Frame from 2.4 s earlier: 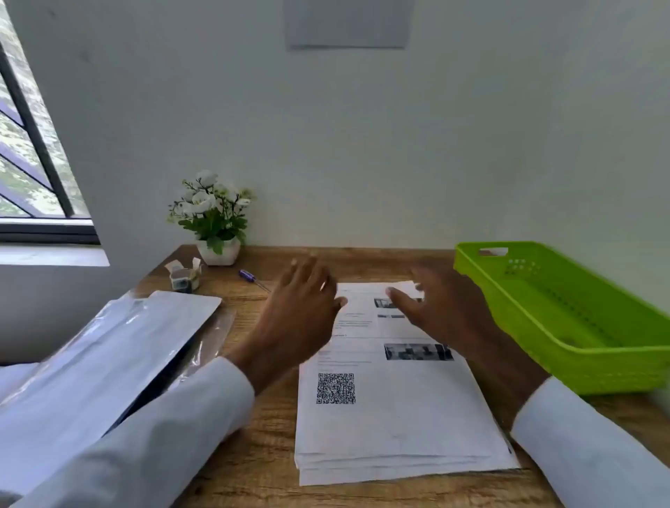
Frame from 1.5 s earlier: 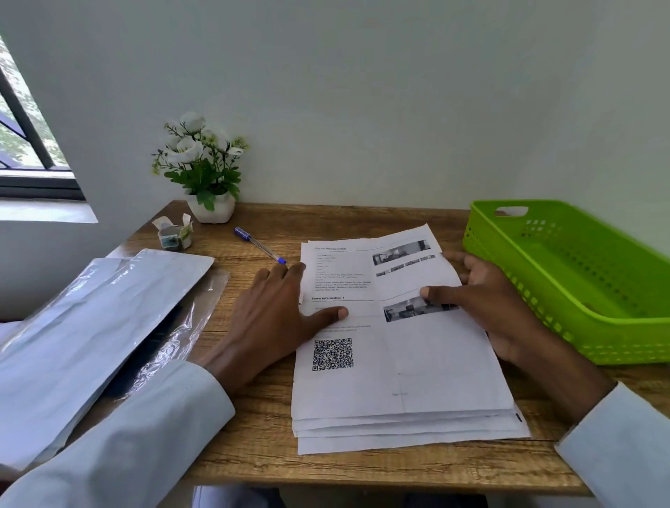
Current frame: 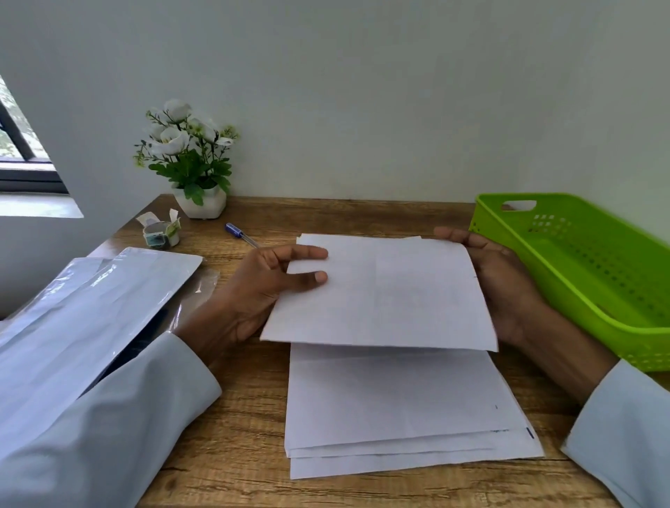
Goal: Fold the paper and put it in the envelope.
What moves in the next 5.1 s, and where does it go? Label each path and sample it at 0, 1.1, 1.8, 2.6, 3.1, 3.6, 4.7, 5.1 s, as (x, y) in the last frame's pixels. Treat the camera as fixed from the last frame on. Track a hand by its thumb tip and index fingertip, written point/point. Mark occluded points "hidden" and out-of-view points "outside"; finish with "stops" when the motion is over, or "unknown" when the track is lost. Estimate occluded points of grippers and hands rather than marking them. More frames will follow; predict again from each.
printed sheet with QR code: (379, 293) (367, 260) (363, 275) (347, 301) (292, 335) stops
long white envelope: (89, 333) (89, 333) (89, 333) (89, 333) (81, 330) (139, 333) (233, 297) (237, 298)
left hand: (323, 280)/(330, 252) (320, 264)/(321, 249) (334, 243)/(339, 241) (217, 261)/(211, 257) (184, 306)/(130, 251) (237, 342)/(214, 239) (336, 337)/(324, 233) (342, 343)/(326, 236)
right hand: (442, 247)/(435, 233) (425, 259)/(424, 244) (371, 259)/(384, 264) (409, 278)/(412, 266) (334, 287)/(339, 268) (234, 249)/(237, 261) (347, 246)/(334, 268) (332, 288)/(332, 287)

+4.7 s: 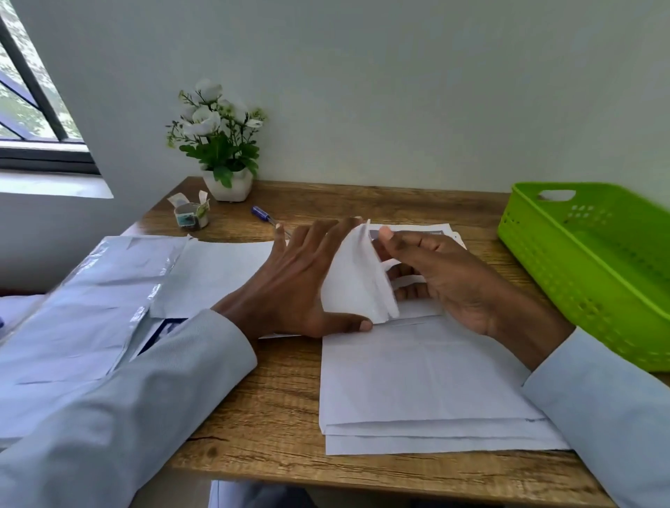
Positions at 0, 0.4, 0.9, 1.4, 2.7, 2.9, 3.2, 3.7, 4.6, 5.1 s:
printed sheet with QR code: (403, 306) (403, 306) (403, 306) (403, 306) (440, 266) (469, 243) (479, 250) (467, 267) (441, 253) (451, 238)
long white envelope: (267, 278) (269, 279) (334, 260) (328, 242) (260, 241) (267, 231) (266, 228) (270, 225) (293, 230) (311, 225)
left hand: (368, 321)/(356, 218) (373, 328)/(358, 220) (368, 319)/(355, 202) (369, 301)/(360, 188) (295, 300)/(284, 200) (298, 295)/(285, 188) (300, 294)/(285, 186) (300, 291)/(286, 179) (326, 281)/(319, 184) (346, 275)/(336, 176)
right hand: (383, 230)/(366, 253) (363, 273)/(363, 273) (420, 233)/(378, 226) (420, 235)/(386, 211) (436, 251)/(422, 235) (481, 229)/(459, 200) (484, 233)/(463, 206) (463, 240)/(439, 232) (460, 238)/(450, 221) (447, 224)/(437, 210)

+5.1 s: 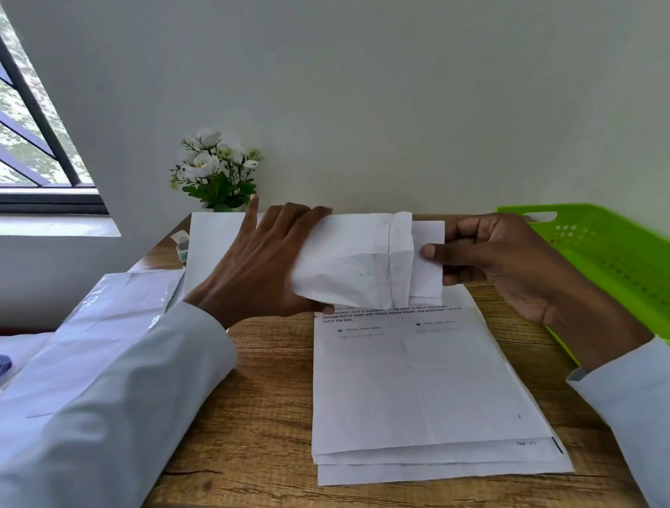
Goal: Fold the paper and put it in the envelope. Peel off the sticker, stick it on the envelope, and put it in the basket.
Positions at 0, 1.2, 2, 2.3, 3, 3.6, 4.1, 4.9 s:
long white envelope: (298, 260) (329, 239) (358, 324) (405, 326) (368, 347) (330, 287) (339, 305) (299, 335)
left hand: (336, 304)/(324, 211) (392, 286)/(351, 177) (356, 193)/(354, 188) (358, 222)/(337, 178) (355, 227)/(344, 231) (373, 229)/(372, 214) (304, 281)/(305, 274) (209, 238)/(208, 234)
right hand: (426, 252)/(418, 239) (455, 189)/(425, 212) (432, 205)/(424, 178) (428, 208)/(433, 175) (414, 241)/(418, 234) (408, 235)/(410, 231) (422, 295)/(424, 290) (287, 230)/(299, 224)

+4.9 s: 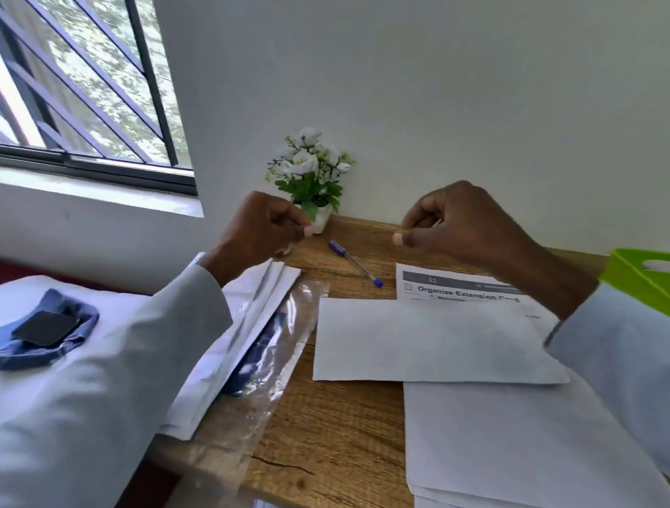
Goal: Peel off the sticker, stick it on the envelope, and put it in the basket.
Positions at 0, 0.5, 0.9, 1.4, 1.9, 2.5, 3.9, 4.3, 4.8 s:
long white envelope: (434, 341) (434, 341) (434, 341) (434, 341) (434, 341) (434, 341) (430, 344) (416, 317) (390, 228)
small teal sticker: hidden hidden hidden (277, 248) (273, 229) (345, 196) (489, 267) (527, 242) (494, 273)
small roll of stickers: (286, 238) (269, 237) (269, 240) (273, 249) (281, 245) hidden (309, 245) stops
left hand: (306, 234)/(306, 230) (265, 249)/(267, 237) (268, 245)/(271, 241) (266, 249)/(271, 247) (272, 235)/(267, 224) (339, 200)/(341, 211) (465, 343)/(447, 301) (453, 272)/(439, 271) (355, 217)/(350, 205)
right hand: (391, 239)/(402, 234) (293, 245)/(290, 233) (282, 244)/(277, 237) (281, 244)/(277, 243) (275, 227)/(278, 225) (358, 208)/(354, 208) (489, 271)/(492, 264) (531, 248)/(528, 241) (497, 275)/(490, 271)

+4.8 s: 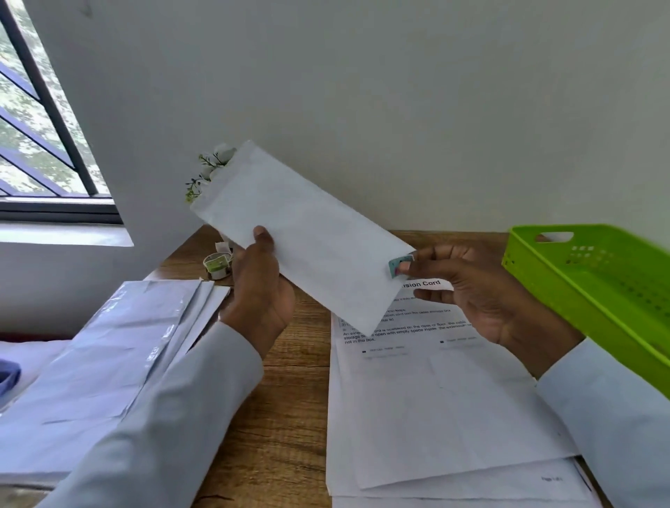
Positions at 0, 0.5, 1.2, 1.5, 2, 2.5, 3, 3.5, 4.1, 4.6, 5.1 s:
long white envelope: (304, 236) (338, 282) (322, 288) (327, 288) (328, 292) (327, 300) (325, 300) (362, 292) (441, 205) (639, 187) (621, 285)
small teal sticker: (401, 266) (415, 261) (422, 248) (418, 244) (411, 250) (409, 258) (407, 258) (432, 228) (403, 102) (563, 95) (542, 213)
left hand: (269, 229)/(265, 217) (380, 362)/(369, 389) (389, 254)/(381, 255) (397, 245)/(392, 245) (396, 245)/(393, 247) (403, 252)/(398, 253) (400, 249)/(395, 251) (385, 244)/(379, 247) (406, 161)/(407, 175) (595, 173)/(584, 187) (599, 261)/(551, 221)
right hand: (402, 268)/(400, 264) (418, 264)/(418, 261) (429, 250)/(426, 243) (429, 245)/(423, 236) (418, 252)/(423, 245) (416, 262)/(422, 252) (410, 258)/(424, 250) (435, 231)/(435, 230) (490, 213)/(485, 216) outside outside

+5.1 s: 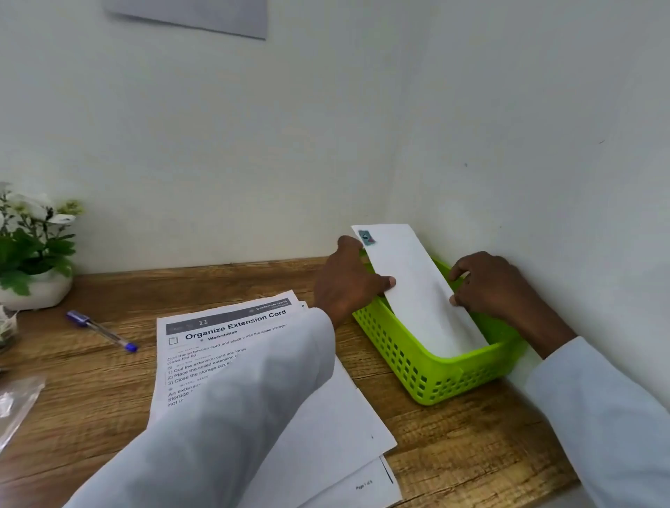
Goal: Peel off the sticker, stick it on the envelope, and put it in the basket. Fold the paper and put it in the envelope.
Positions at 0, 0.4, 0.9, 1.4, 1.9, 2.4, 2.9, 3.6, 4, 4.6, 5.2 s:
long white envelope: (419, 291) (406, 294) stops
small teal sticker: (366, 238) (358, 255) stops
printed sheet titled Organize Extension Cord: (272, 403) (272, 403) (272, 403) (264, 395) (242, 398) (189, 399) (196, 354) (215, 362) (231, 346) (196, 318) (204, 313)
left hand: (395, 276)/(362, 247) (361, 256)/(350, 251) (206, 304)/(189, 307) (194, 367)/(175, 357) (175, 346)/(166, 328) (139, 306)/(149, 296) (143, 320)/(153, 306) (125, 329)/(129, 318) (56, 303)/(166, 327) (138, 340)/(146, 286) (154, 312)/(154, 295)
right hand: (449, 303)/(448, 281) (448, 299)/(450, 277) (376, 253)/(387, 239) (273, 351)/(305, 323) (271, 351)/(296, 319) (273, 318)/(269, 305) (251, 328)/(245, 301) (286, 288)/(279, 296) (296, 294)/(289, 291) (274, 290)/(268, 270) (265, 299)/(273, 293)

